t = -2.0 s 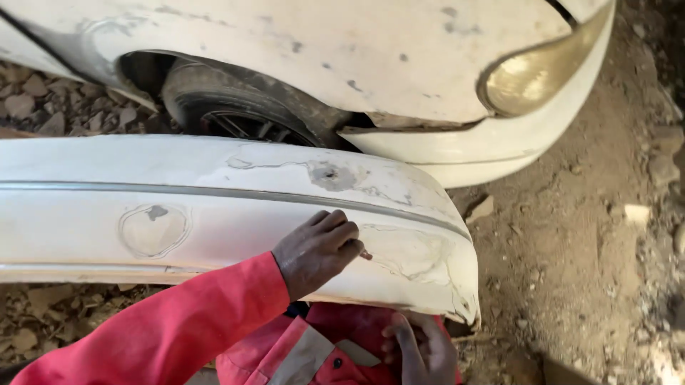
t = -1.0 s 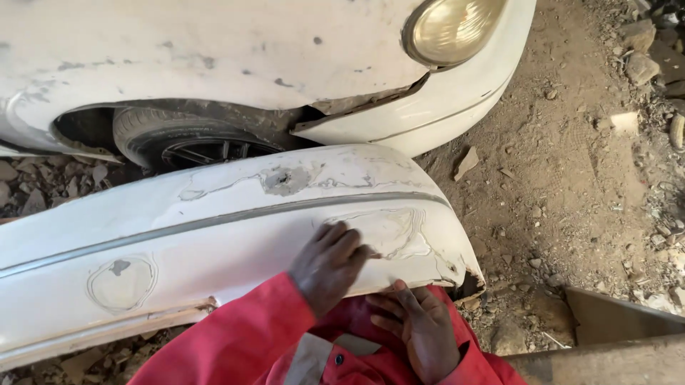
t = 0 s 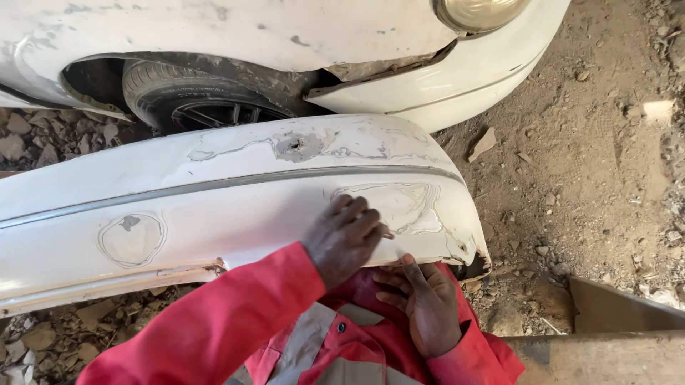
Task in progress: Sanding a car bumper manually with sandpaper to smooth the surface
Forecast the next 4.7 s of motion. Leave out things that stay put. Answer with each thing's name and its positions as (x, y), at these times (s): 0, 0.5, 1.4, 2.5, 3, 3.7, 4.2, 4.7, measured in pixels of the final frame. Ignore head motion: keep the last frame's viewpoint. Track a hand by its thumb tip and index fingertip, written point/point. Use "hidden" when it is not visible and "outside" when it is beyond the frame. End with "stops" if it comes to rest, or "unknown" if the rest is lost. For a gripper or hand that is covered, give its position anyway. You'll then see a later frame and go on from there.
small folded piece of reddish sandpaper: (385, 233) (382, 232) (378, 238) (410, 235) (411, 237) (421, 236) (430, 237) (431, 236)
left hand: (387, 223)/(370, 234) (389, 222)/(369, 235) (382, 228)/(358, 241) (410, 229)/(394, 237) (418, 238)/(401, 236) (409, 261)/(410, 240) (429, 231)/(414, 244) (422, 232)/(411, 246)
right hand: (408, 259)/(393, 266) (406, 259)/(392, 267) (406, 258)/(390, 267) (410, 253)/(387, 266) (407, 255)/(388, 268) (403, 260)/(387, 271) (408, 263)/(405, 285) (408, 259)/(397, 279)

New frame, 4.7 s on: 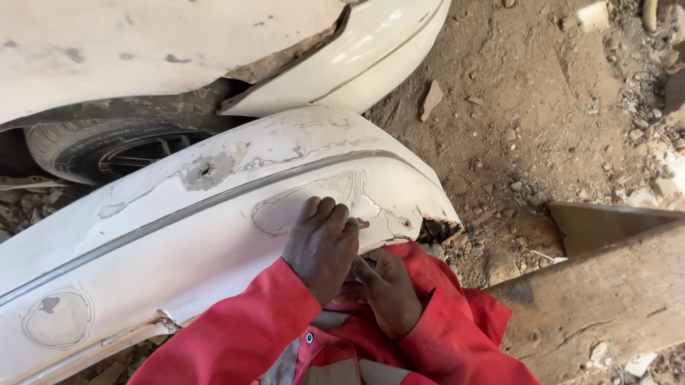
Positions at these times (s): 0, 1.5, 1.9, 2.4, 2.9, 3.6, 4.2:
small folded piece of reddish sandpaper: (361, 224) (314, 263) (413, 288) (392, 199) (375, 209) (369, 205) (364, 198)
left hand: (350, 223)/(343, 241) (301, 262)/(319, 242) (391, 283)/(391, 269) (338, 279)/(337, 265) (333, 254)/(346, 248) stops
right hand: (348, 253)/(345, 275) (374, 268)/(365, 265) (425, 291)/(409, 262) (396, 208)/(399, 194) (376, 212)/(377, 208) (368, 207)/(373, 204) (364, 200)/(369, 196)

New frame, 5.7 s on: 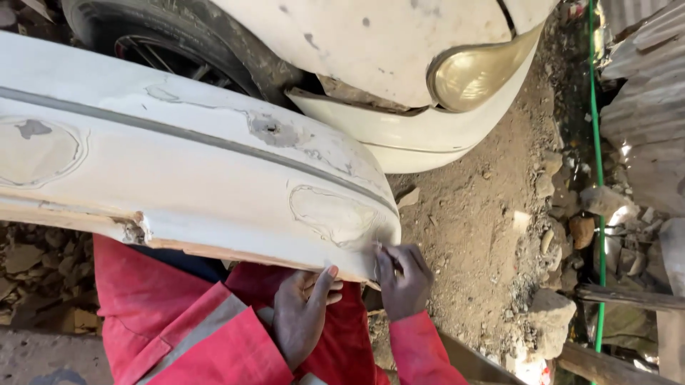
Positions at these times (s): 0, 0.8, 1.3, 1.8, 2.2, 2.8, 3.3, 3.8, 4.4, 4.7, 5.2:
small folded piece of reddish sandpaper: (379, 247) (379, 240) (384, 232) (385, 254) (383, 251) (379, 239) (382, 245) (423, 264) (394, 275) (386, 288) (384, 288)
left hand: (332, 268)/(337, 268) (331, 268)/(335, 271) (335, 265)/(338, 267) (335, 266)/(338, 272) (330, 268)/(334, 271) (326, 268)/(330, 276) (325, 259)/(330, 267) (330, 285)/(317, 274) (396, 293)/(386, 277) (382, 290)/(359, 321) (369, 289)/(365, 278)
right hand: (379, 249)/(384, 252) (380, 241)/(384, 244) (387, 234)/(387, 235) (389, 256)/(387, 253) (385, 253)/(384, 249) (384, 244)/(381, 239) (385, 249)/(381, 238) (429, 268)/(432, 264) (403, 282)/(410, 277) (398, 293)/(379, 297) (375, 303)/(376, 282)

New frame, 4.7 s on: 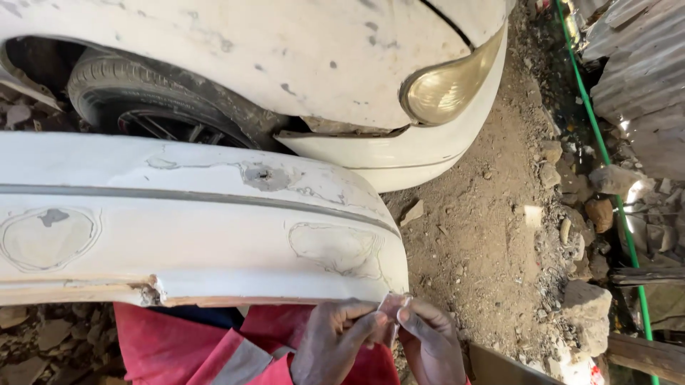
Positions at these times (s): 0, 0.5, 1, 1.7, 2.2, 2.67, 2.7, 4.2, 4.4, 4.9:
small folded piece of reddish sandpaper: (391, 309) (393, 309) (383, 306) (378, 303) (373, 299) (357, 265) (359, 265) (373, 286) (379, 282) (385, 285)
left hand: (386, 312)/(368, 347) (376, 312)/(371, 302) (377, 320)/(385, 301) (367, 307)/(368, 294) (372, 318)/(370, 294) (354, 273)/(351, 266) (353, 270)/(352, 264) (351, 295)/(375, 286) (379, 290)/(383, 283) (375, 294)/(388, 286)
right hand: (404, 312)/(388, 319) (387, 325)/(385, 304) (386, 311)/(384, 307) (388, 318)/(382, 307) (372, 306)/(373, 316) (360, 313)/(345, 319) (352, 318)/(340, 319) (378, 301)/(345, 316) (376, 299)/(345, 318) (380, 302)/(353, 329)

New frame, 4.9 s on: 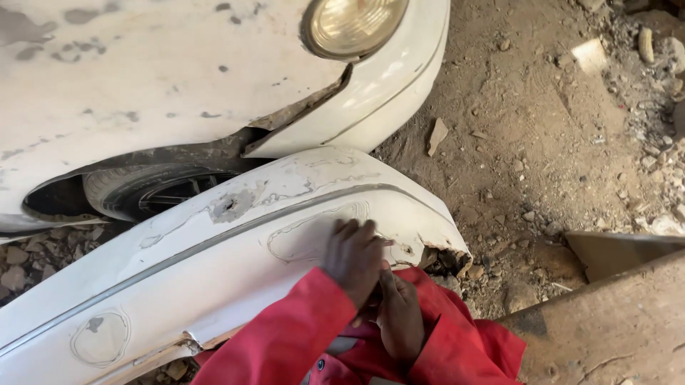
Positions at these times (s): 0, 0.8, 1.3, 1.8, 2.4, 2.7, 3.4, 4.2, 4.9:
small folded piece of reddish sandpaper: (386, 243) (386, 245) (402, 238) (403, 238) (369, 246) (363, 248) (346, 252) (348, 234) (352, 238)
left hand: (381, 255)/(389, 243) (382, 253)/(379, 253) (405, 239)/(395, 246) (405, 239)/(396, 246) (358, 307)/(367, 257) (398, 249)/(396, 253) (332, 274)/(347, 255) (339, 244)/(342, 241) (349, 242)/(347, 237)
right hand: (384, 263)/(366, 300) (388, 263)/(365, 299) (373, 312)/(377, 304) (379, 306)/(376, 292) (382, 265)/(363, 295) (384, 274)/(384, 292) (384, 263)/(358, 283) (384, 262)/(374, 303) (386, 269)/(371, 270)

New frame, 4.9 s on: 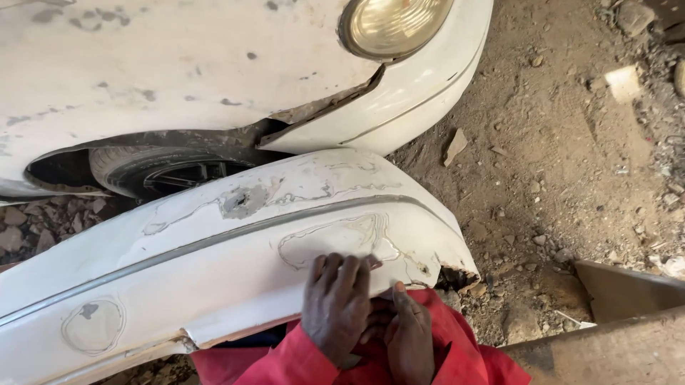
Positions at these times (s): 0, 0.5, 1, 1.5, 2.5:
small folded piece of reddish sandpaper: (372, 262) (384, 250) (386, 238) (379, 248) (373, 247)
left hand: (369, 266)/(367, 259) (379, 250)/(378, 253) (371, 248)/(376, 244) (366, 255)/(373, 251) (379, 278)/(365, 259)
right hand: (399, 291)/(382, 290) (394, 289)/(386, 313) (393, 291)/(386, 313) (395, 292)/(372, 297) (399, 289)/(377, 308)

